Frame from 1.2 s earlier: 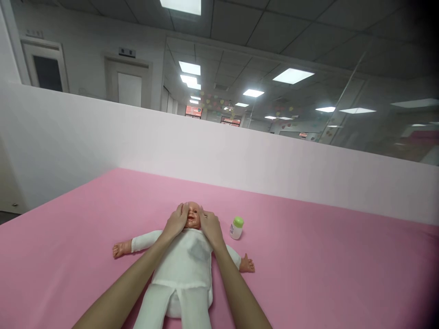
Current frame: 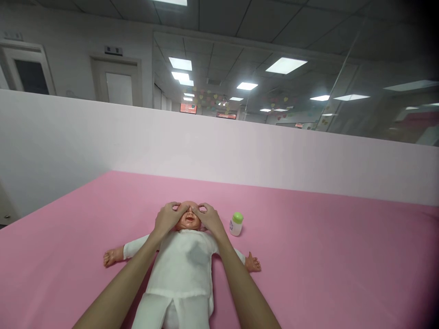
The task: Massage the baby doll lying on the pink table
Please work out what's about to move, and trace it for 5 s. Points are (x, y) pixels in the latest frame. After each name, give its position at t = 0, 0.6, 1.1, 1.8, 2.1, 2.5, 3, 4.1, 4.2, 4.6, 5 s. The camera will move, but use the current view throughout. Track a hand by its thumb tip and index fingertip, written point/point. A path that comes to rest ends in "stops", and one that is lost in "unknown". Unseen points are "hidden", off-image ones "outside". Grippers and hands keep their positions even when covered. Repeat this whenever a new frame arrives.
left hand: (187, 204)/(183, 205) (184, 202)/(184, 210) (183, 203)/(183, 210) (185, 226)/(186, 210) (182, 228)/(187, 210) (184, 228)/(185, 215) (185, 227)/(186, 212) (177, 233)/(175, 223) (176, 234)/(175, 224) (159, 244)/(156, 230) (138, 244)/(134, 239)
right hand: (193, 207)/(196, 208) (196, 205)/(196, 208) (199, 207)/(196, 208) (194, 229)/(191, 209) (194, 228)/(191, 208) (192, 229)/(190, 210) (190, 234)/(189, 209) unknown

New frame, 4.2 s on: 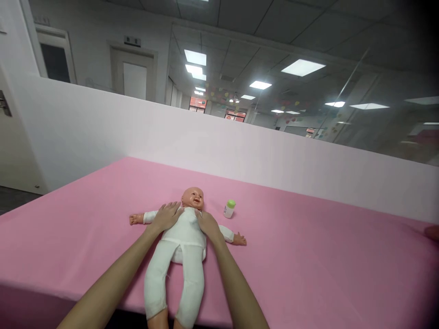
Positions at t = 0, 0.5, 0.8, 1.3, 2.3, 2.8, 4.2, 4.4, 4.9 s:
left hand: (183, 210)/(181, 204) (169, 215)/(166, 205) (154, 212)/(150, 210) (151, 216)/(144, 217) (174, 216)/(174, 215) (151, 205)/(148, 206) (177, 215)/(177, 215) (182, 227)/(184, 228) (143, 208)/(141, 212)
right hand: (196, 211)/(196, 216) (209, 228)/(216, 229) (223, 227)/(227, 234) (233, 223)/(234, 232) (204, 226)/(206, 226) unknown

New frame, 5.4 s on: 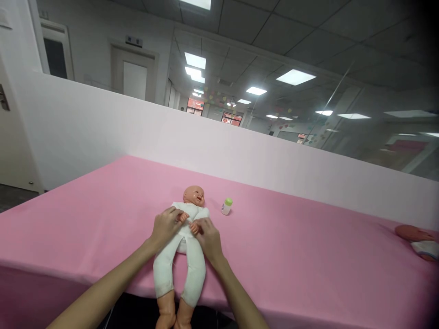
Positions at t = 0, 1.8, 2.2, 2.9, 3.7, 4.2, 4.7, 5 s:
right hand: (196, 225)/(196, 225) (233, 217)/(235, 225) (208, 213)/(211, 215) (234, 218)/(234, 224) (205, 226)/(206, 225) (235, 217)/(235, 226) (235, 222)/(237, 221) (214, 225)/(213, 222)

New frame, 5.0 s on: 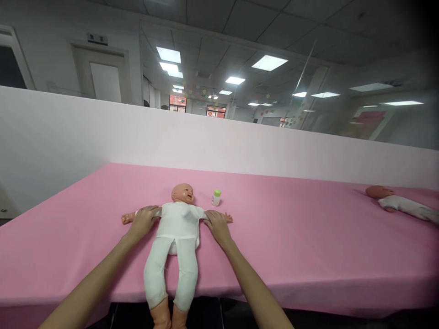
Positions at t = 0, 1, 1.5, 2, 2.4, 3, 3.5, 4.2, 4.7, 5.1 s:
left hand: (157, 215)/(164, 212) (217, 187)/(219, 194) (208, 188)/(214, 188) unknown
right hand: (205, 217)/(204, 215) (217, 200)/(215, 191) (196, 193)/(200, 183) (184, 200)/(190, 188) (194, 213)/(198, 211) (187, 211)/(191, 202) (208, 215)/(208, 214) (223, 213)/(227, 212) (207, 184)/(206, 185) (198, 195)/(198, 197)

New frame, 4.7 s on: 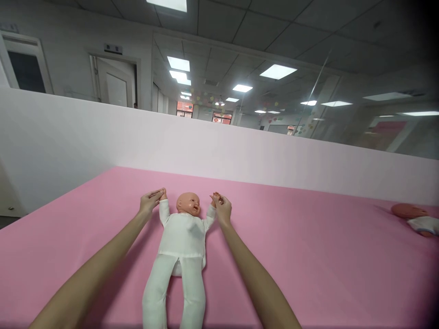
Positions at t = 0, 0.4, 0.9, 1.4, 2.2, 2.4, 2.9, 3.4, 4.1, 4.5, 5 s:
right hand: (214, 195)/(213, 195) (204, 205)/(203, 208) (209, 208)/(208, 209) (213, 252)/(208, 254) (202, 203)/(203, 210) (207, 204)/(206, 208) (213, 254)/(208, 250) (207, 200)/(205, 203) (210, 207)/(209, 207) (215, 259)/(212, 256) (208, 199)/(207, 204)

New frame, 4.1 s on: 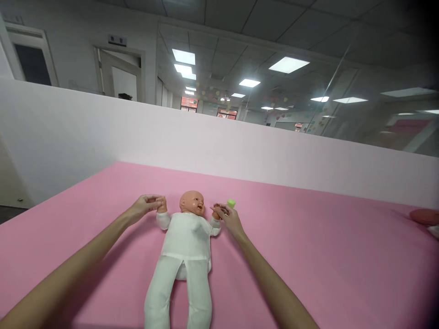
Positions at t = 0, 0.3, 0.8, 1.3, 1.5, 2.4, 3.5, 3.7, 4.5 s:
left hand: (162, 204)/(164, 203) (148, 263)/(155, 251) (174, 193)/(174, 195) (178, 197)/(172, 203) (169, 200)/(170, 202) (168, 207)/(169, 208) (154, 257)/(160, 247) (155, 256)/(161, 248) (137, 219)/(128, 223)
right hand: (217, 207)/(215, 207) (222, 264)/(218, 261) (215, 199)/(213, 204) (209, 201)/(208, 210) (215, 204)/(214, 205) (217, 212)/(214, 210) (222, 265)/(213, 258) (220, 261)/(214, 253) (241, 227)/(244, 228)

